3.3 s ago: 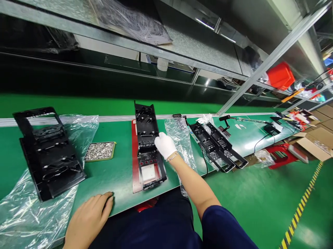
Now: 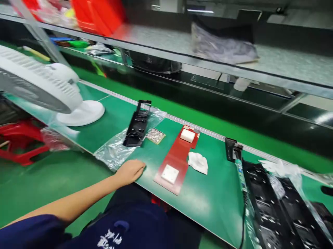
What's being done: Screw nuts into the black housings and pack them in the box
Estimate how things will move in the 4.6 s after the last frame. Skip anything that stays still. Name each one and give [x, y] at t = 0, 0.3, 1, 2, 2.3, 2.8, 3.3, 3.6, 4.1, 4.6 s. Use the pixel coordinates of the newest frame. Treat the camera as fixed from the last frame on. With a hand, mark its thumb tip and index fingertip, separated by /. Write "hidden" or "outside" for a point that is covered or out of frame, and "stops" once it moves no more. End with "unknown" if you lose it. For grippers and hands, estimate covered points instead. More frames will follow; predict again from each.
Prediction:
black plastic housing: [138, 125] [138, 125] [140, 117] [187, 148] [179, 152] stops
teal soldering iron: [241, 174] [241, 174] [241, 174] [241, 174] [241, 174] [241, 174] [241, 174] [241, 174] [239, 174] [250, 168]
left hand: [144, 169]/[142, 168] [144, 169]/[144, 170] [142, 169]/[144, 170] [142, 169]/[142, 169] [141, 169]/[141, 169] [140, 170]/[141, 171] [154, 134]/[154, 137] [154, 135]/[151, 138] [157, 133]/[154, 136] [176, 155]/[177, 156]

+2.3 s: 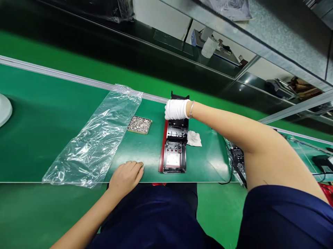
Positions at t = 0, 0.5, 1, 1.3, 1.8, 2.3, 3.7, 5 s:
teal soldering iron: [225, 137] [225, 137] [225, 137] [225, 137] [225, 137] [238, 133] [223, 132] [227, 131]
left hand: [142, 166]/[141, 166] [142, 168]/[141, 167] [139, 123]/[139, 125] [140, 123]/[136, 128] [144, 121]/[139, 125] [176, 140]/[175, 140] [175, 150]/[176, 141] [138, 125]/[136, 128]
right hand: [173, 115]/[173, 117] [178, 111]/[175, 111] [212, 146]/[208, 142] [218, 151]/[214, 147] [234, 145]/[229, 141] [258, 156]/[248, 151] [236, 147]/[229, 143] [247, 149]/[237, 147]

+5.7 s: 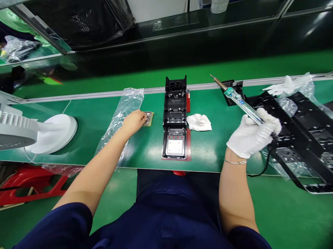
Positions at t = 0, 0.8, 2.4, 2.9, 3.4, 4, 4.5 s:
teal soldering iron: [241, 103] [244, 104] [200, 114] [149, 106] [159, 106] [153, 107] [143, 107]
left hand: [144, 118]/[144, 120] [169, 127]/[169, 130] [148, 115]/[151, 117] [149, 116]/[155, 118] stops
right hand: [280, 121]/[265, 121] [280, 123]/[266, 121] [329, 28]/[238, 35] [145, 47]/[160, 82] [170, 53]/[167, 82] [154, 56]/[161, 82] [132, 61]/[153, 88]

